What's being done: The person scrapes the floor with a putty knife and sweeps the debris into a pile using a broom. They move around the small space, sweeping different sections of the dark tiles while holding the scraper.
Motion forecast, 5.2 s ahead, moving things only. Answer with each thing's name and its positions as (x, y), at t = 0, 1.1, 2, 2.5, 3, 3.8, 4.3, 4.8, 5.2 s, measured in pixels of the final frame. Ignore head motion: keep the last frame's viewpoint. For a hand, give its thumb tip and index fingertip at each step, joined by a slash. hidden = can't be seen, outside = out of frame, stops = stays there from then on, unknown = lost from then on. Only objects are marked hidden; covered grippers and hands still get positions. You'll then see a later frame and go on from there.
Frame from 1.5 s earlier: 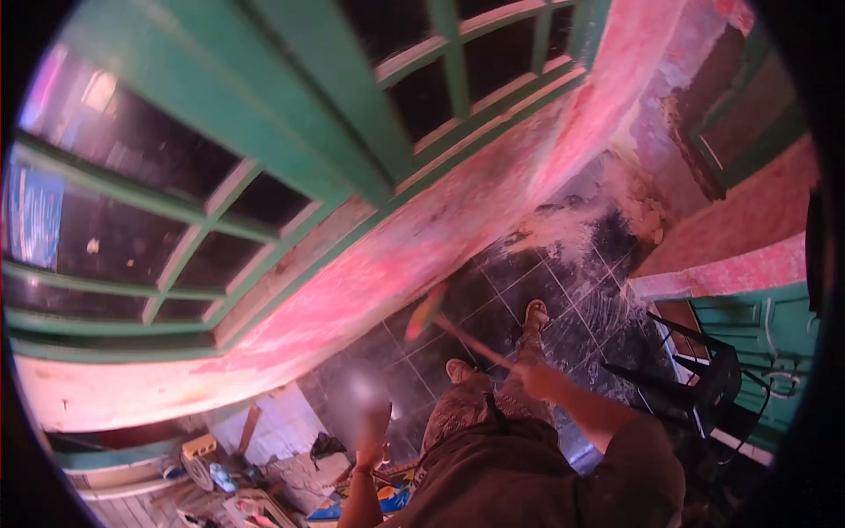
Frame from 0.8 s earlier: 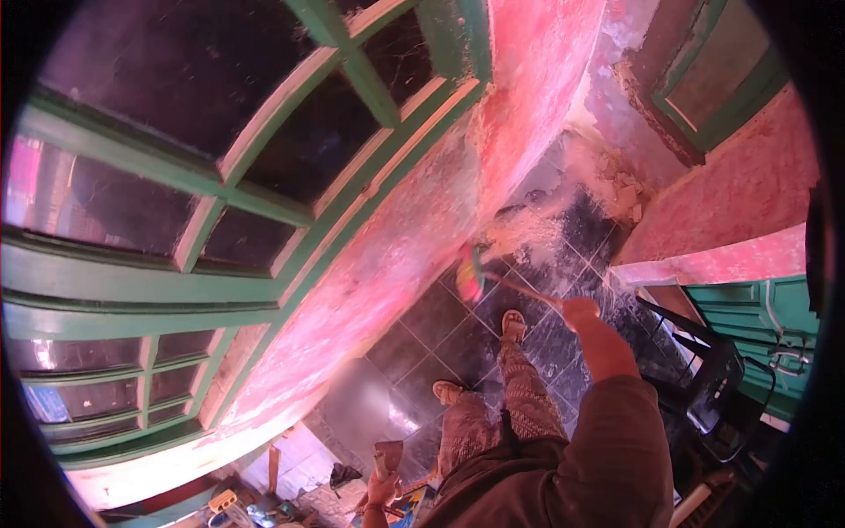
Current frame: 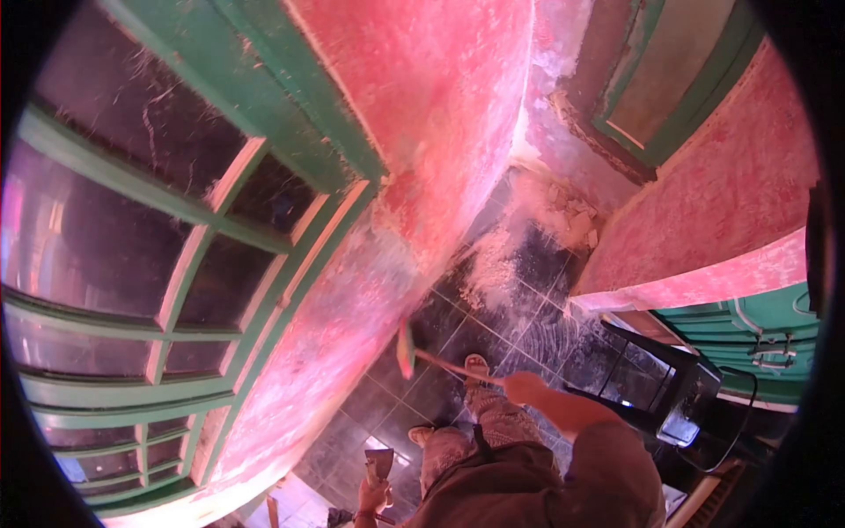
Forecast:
broom with multicolored bristles: (452, 367) (539, 285) (528, 272) (603, 220) (534, 246) (546, 252) (609, 248) (607, 257) (578, 384)
metal putty knife: (379, 466) (359, 457) (410, 416) (407, 387) (408, 416) (420, 423) (412, 397) (401, 423) (362, 428)
left hand: (386, 482)/(383, 480) (366, 475)/(364, 473) (416, 436)/(411, 435) (420, 412)/(413, 408) (417, 435)/(414, 434) (430, 438)/(426, 436) (423, 419)/(419, 417) (410, 443)/(405, 439) (367, 445)/(362, 440)
right hand: (513, 390)/(505, 382) (562, 349)/(563, 342) (575, 299)/(574, 300) (628, 245)/(627, 245) (583, 283)/(580, 281) (594, 293)/(589, 287) (630, 268)/(629, 270) (637, 314)/(635, 312) (569, 451)/(567, 449)

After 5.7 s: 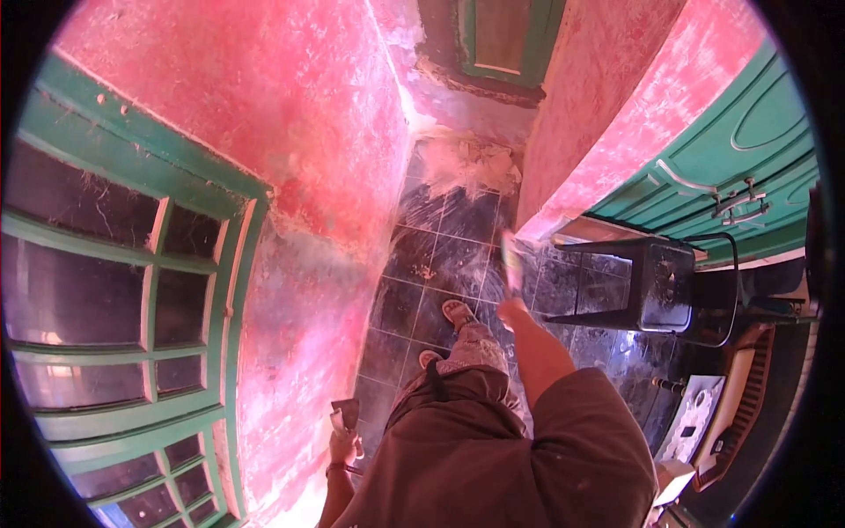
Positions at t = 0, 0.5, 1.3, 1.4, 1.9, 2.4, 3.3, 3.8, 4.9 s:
broom with multicolored bristles: (511, 275) (448, 255) (486, 207) (492, 194) (430, 343) (470, 416) (459, 378) (381, 411) (359, 475)
metal putty knife: (345, 416) (356, 421) (379, 416) (392, 428) (417, 452) (514, 499) (498, 497) (465, 490) (394, 518)
left hand: (355, 432)/(349, 431) (369, 437)/(365, 435) (393, 428)/(390, 429) (406, 439)/(403, 439) (435, 459)/(435, 462) (529, 500)/(528, 501) (513, 496)/(512, 498) (484, 490)/(483, 494) (406, 522)/(406, 523)
right hand: (503, 315)/(503, 316) (489, 314)/(491, 313) (526, 219)/(528, 219) (527, 213)/(529, 212) (493, 341)/(481, 337) (516, 398)/(513, 394) (536, 378)/(523, 368) (419, 395)/(419, 393) (402, 462)/(397, 460)

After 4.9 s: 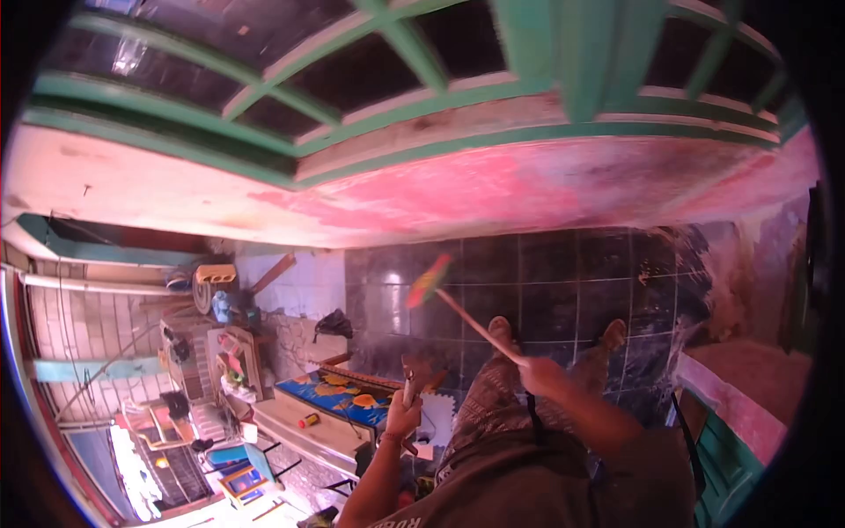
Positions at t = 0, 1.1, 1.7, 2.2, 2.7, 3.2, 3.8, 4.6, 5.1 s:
broom with multicolored bristles: (467, 318) (374, 308) (393, 293) (346, 291) (445, 299) (367, 282) (536, 297) (459, 287) (611, 292)
metal putty knife: (415, 381) (402, 390) (405, 421) (421, 415) (417, 421) (411, 404) (435, 399) (419, 399) (438, 389)
left hand: (420, 401)/(413, 397) (407, 414)/(404, 416) (406, 433)/(408, 424) (429, 424)/(422, 427) (425, 433)/(419, 434) (418, 418)/(412, 418) (441, 414)/(439, 416) (427, 413)/(424, 416) (445, 404)/(441, 407)
right hand: (525, 371)/(519, 360) (425, 343)/(421, 336) (442, 323)/(439, 316) (390, 308)/(385, 302) (493, 349)/(493, 341) (415, 301)/(412, 295) (580, 359)/(585, 346) (506, 326)/(496, 314) (641, 370)/(644, 356)

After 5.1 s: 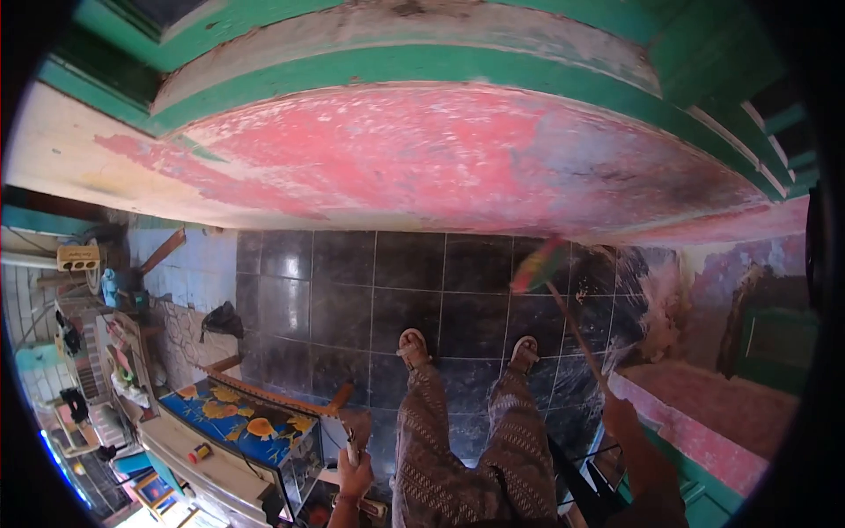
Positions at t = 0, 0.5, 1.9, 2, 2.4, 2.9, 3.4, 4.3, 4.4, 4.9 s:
broom with multicolored bristles: (570, 319) (475, 307) (659, 322) (673, 323) (637, 329) (674, 360) (623, 334) (648, 322) (648, 318) (682, 311)
metal putty knife: (354, 434) (387, 413) (509, 391) (527, 388) (553, 388) (544, 370) (544, 364) (585, 349) (586, 337) (634, 284)
left hand: (366, 453)/(360, 457) (398, 437)/(389, 438) (512, 411)/(503, 409) (529, 409)/(520, 407) (556, 402)/(549, 400) (545, 395)/(536, 394) (543, 393)/(534, 390) (587, 374)/(578, 370) (587, 363)/(579, 359) (634, 309)/(630, 303)
right hand: (605, 409)/(607, 393) (532, 366)/(522, 346) (666, 382)/(664, 383) (678, 380)/(677, 382) (653, 399)/(650, 381) (673, 423)/(675, 407) (641, 395)/(638, 382) (661, 386)/(657, 374) (660, 381)/(657, 370) (681, 383)/(679, 372)

